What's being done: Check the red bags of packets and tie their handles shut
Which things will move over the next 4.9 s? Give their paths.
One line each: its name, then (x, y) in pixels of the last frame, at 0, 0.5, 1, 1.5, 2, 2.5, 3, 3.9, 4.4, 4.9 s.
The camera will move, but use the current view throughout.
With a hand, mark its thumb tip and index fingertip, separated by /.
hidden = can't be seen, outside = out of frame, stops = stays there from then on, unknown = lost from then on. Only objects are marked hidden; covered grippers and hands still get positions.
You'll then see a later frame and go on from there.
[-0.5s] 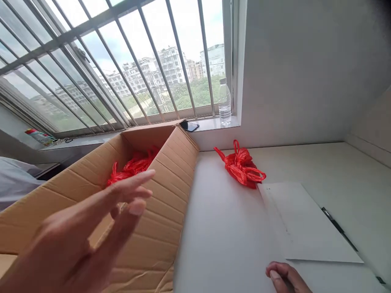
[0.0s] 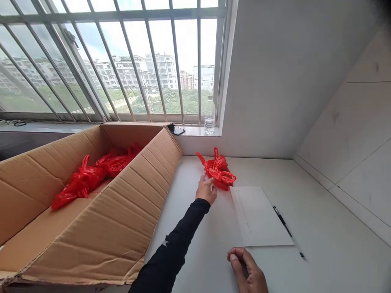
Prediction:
red plastic bag of packets: (219, 177) (217, 176) (209, 245) (211, 266) (206, 275) (211, 280) (210, 275) (215, 252) (219, 262) (223, 239)
left hand: (216, 185)/(215, 177) (217, 178)/(214, 173) (200, 247)/(202, 245) (205, 260)/(201, 242) (194, 260)/(199, 245) (208, 270)/(208, 272) (196, 257)/(200, 256) (198, 226)/(203, 228) (198, 248)/(189, 255) (196, 244)/(188, 233)
right hand: (232, 254)/(228, 259) (231, 253)/(227, 257) (229, 240)/(226, 236) (210, 253)/(206, 251) (233, 249)/(230, 253) (226, 262)/(223, 245) (242, 247)/(243, 247) (273, 235)/(271, 231) (260, 263)/(260, 267) (276, 246)/(275, 249)

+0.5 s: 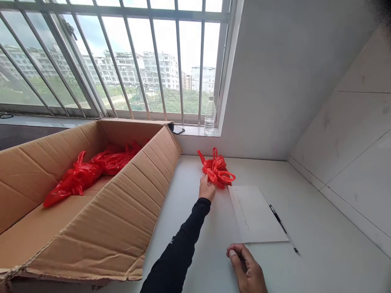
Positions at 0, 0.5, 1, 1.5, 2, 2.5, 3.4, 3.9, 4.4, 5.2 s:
red plastic bag of packets: (216, 176) (211, 241) (213, 262) (209, 270) (214, 275) (214, 269) (218, 248) (223, 255) (227, 234) (219, 277)
left hand: (218, 177)/(214, 172) (203, 243)/(205, 241) (207, 256)/(203, 239) (198, 256)/(203, 241) (211, 265)/(211, 268) (200, 253)/(204, 251) (202, 222)/(208, 224) (203, 242)/(195, 249) (201, 239)/(193, 229) (186, 261)/(194, 265)
right hand: (232, 249)/(228, 254) (231, 237)/(227, 233) (212, 249)/(209, 247) (235, 244)/(233, 249) (228, 256)/(226, 241) (244, 242)/(245, 242) (273, 229)/(271, 226) (263, 255)/(262, 259) (278, 238)/(277, 240) outside

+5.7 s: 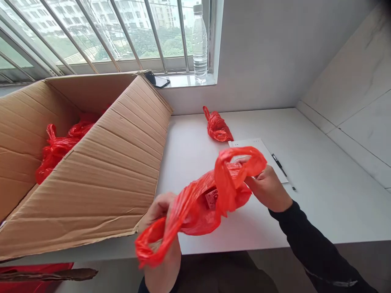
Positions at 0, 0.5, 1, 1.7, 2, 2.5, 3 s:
red plastic bag of packets: (208, 202) (234, 213) (222, 211) (218, 202) (215, 201) (214, 195) (206, 193)
left hand: (182, 207)/(185, 218) (205, 232)/(202, 208) (195, 196)/(201, 214) (181, 198)/(189, 185) (186, 196)/(174, 175) (181, 199)/(191, 199) (170, 206)/(169, 189)
right hand: (237, 175)/(234, 176) (252, 183)/(245, 173) unknown

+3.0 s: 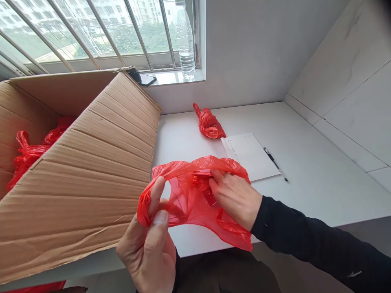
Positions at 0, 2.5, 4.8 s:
red plastic bag of packets: (199, 194) (224, 209) (215, 234)
left hand: (158, 212)/(155, 194) (185, 210)/(178, 193) (263, 218)/(257, 245)
right hand: (224, 192)/(217, 192) (252, 207)/(246, 214) (245, 179)/(226, 168)

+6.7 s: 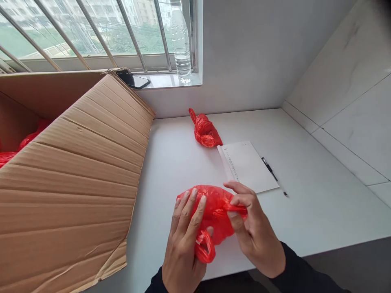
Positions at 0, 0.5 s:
left hand: (201, 227)/(205, 200) (205, 217)/(212, 193)
right hand: (233, 209)/(230, 206) (217, 208)/(208, 192)

